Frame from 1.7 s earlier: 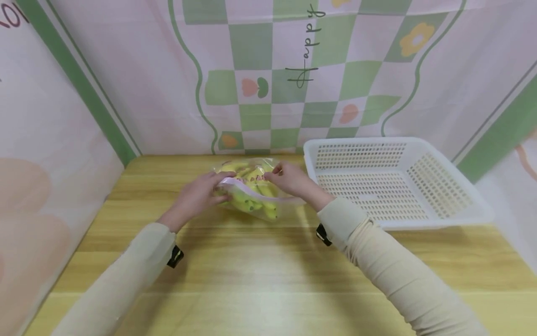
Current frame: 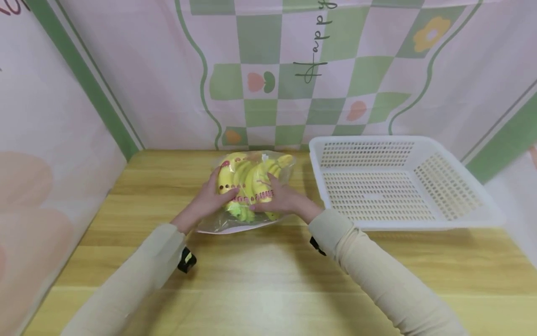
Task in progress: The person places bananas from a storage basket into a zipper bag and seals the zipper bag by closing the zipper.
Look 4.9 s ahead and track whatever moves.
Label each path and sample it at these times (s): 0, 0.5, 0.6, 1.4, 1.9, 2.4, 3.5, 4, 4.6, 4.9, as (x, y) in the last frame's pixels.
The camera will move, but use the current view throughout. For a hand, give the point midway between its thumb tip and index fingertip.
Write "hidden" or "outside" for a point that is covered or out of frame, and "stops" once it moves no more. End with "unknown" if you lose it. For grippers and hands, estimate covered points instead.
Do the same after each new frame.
clear zipper bag of bananas: (248, 189) (247, 191) (248, 191) (247, 186) (234, 182) (223, 178) (225, 181) (228, 181) stops
left hand: (241, 176) (240, 177) (239, 178) (236, 176) (223, 172) (212, 167) (212, 164) (219, 145) (233, 125) (231, 121)
right hand: (270, 188) (269, 188) (269, 188) (267, 186) (254, 180) (243, 176) (250, 167) (263, 145) (318, 102) (337, 100)

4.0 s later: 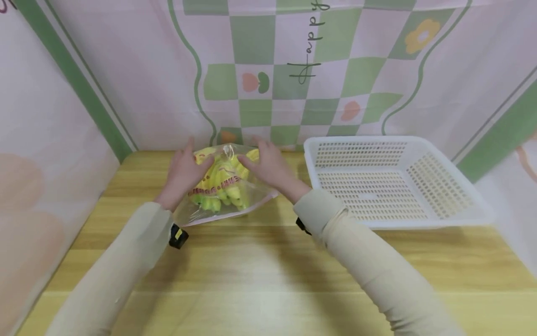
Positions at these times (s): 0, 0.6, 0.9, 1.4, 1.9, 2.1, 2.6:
left hand: (213, 146) (228, 125) (225, 122) (224, 127) (225, 131) stops
right hand: (258, 145) (312, 103) (331, 101) (335, 113) (334, 124) stops

